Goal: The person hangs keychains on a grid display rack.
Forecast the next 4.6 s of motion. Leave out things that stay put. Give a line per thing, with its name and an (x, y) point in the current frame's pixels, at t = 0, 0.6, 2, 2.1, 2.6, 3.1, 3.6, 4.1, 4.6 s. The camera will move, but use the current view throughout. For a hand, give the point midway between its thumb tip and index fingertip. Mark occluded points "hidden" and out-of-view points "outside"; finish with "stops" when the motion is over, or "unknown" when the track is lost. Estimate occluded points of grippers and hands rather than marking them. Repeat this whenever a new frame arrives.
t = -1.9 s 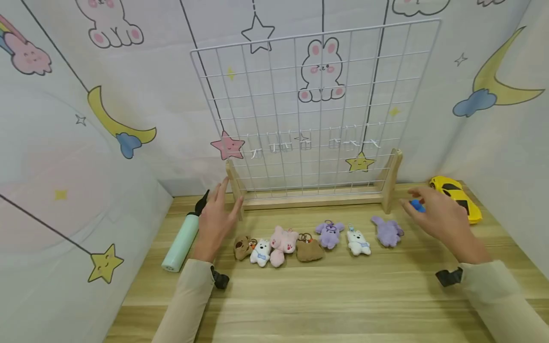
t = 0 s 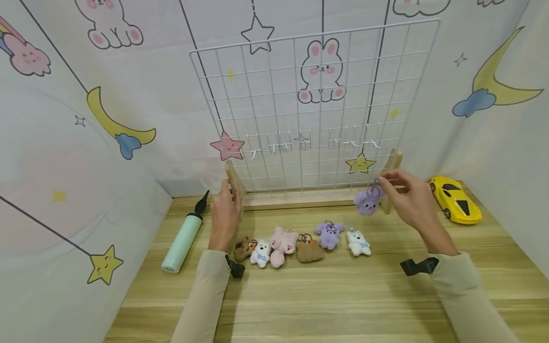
purple plush keychain: (368, 201) (373, 176) (372, 165) stops
white plush dog keychain: (358, 244) (358, 244) (358, 244) (358, 244) (359, 244) (357, 245) (356, 245) (354, 243) (353, 224)
right hand: (372, 179) (377, 152) (365, 207) (360, 215) (348, 228) (349, 232) (349, 231) (350, 229) (350, 209)

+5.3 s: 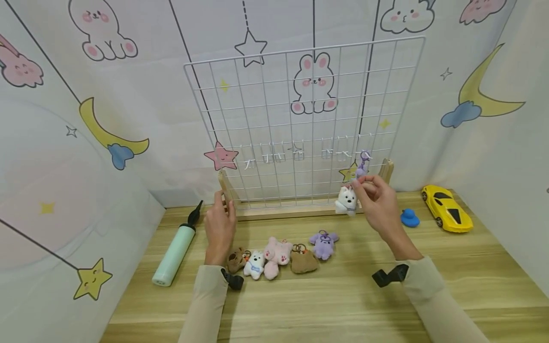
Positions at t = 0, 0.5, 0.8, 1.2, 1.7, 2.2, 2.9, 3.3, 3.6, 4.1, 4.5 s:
white plush dog keychain: (346, 200) (341, 186) (339, 183) (338, 184) (341, 176) stops
purple plush keychain: (323, 245) (323, 245) (323, 245) (323, 245) (323, 245) (323, 245) (323, 247) (323, 247) (325, 246) (323, 226) (324, 199)
right hand: (349, 184) (346, 170) (345, 166) (342, 167) (332, 190) (328, 222) (320, 240) (322, 235) (323, 222) (323, 207) (332, 181)

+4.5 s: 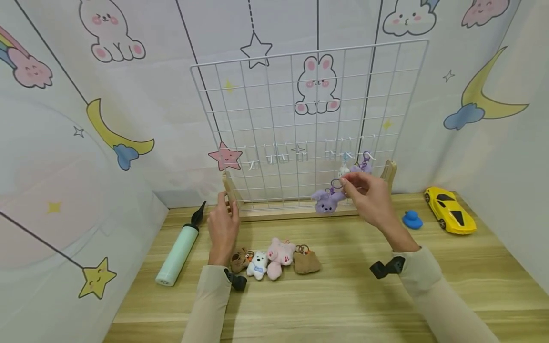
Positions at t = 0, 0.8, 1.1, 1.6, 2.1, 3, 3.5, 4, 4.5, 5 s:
purple plush keychain: (327, 200) (329, 173) stops
right hand: (335, 181) (333, 157) (332, 155) (333, 156) (335, 173) (298, 243) (301, 241) (303, 240) stops

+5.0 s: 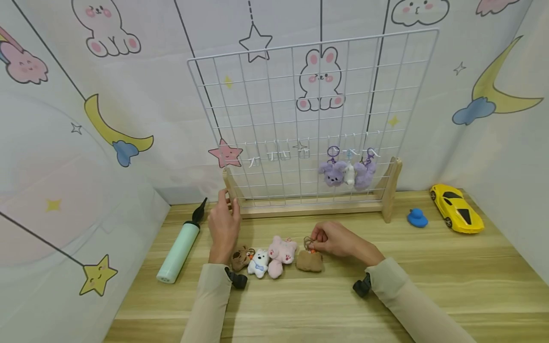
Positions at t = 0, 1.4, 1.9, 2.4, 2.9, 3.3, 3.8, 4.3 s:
brown plush capybara keychain: (309, 260) (308, 255) (308, 248) (307, 221) (307, 191) (308, 183) (305, 182) (302, 176)
right hand: (306, 243) (298, 240) (302, 229) (304, 200) (303, 173) (304, 163) (302, 162) (306, 175)

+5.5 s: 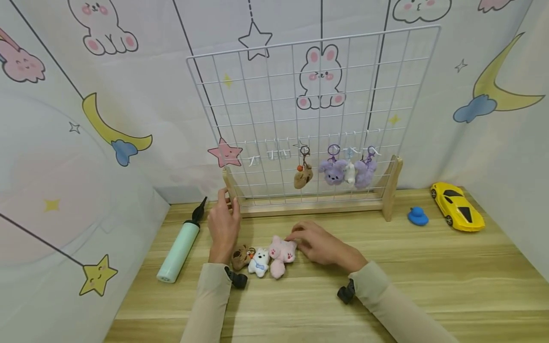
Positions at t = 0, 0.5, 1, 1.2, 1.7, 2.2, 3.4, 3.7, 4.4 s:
pink plush keychain: (281, 253) (287, 257) (300, 237) (309, 218) (305, 215) (290, 199) (278, 179) (284, 179) (285, 177)
right hand: (286, 241) (297, 244) (302, 219) (305, 209) (302, 199) (285, 181) (281, 160) (285, 163) (365, 177)

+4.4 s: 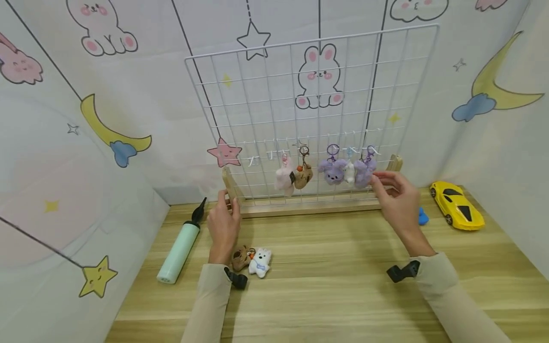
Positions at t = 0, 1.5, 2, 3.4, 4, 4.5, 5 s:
white plush dog keychain: (260, 262) (260, 262) (263, 265) (268, 201) (272, 186) (278, 183) (273, 178)
left hand: (230, 194) (250, 237) (264, 252) (259, 188) (256, 172) (264, 165) (259, 163)
right hand: (365, 177) (382, 192) stops

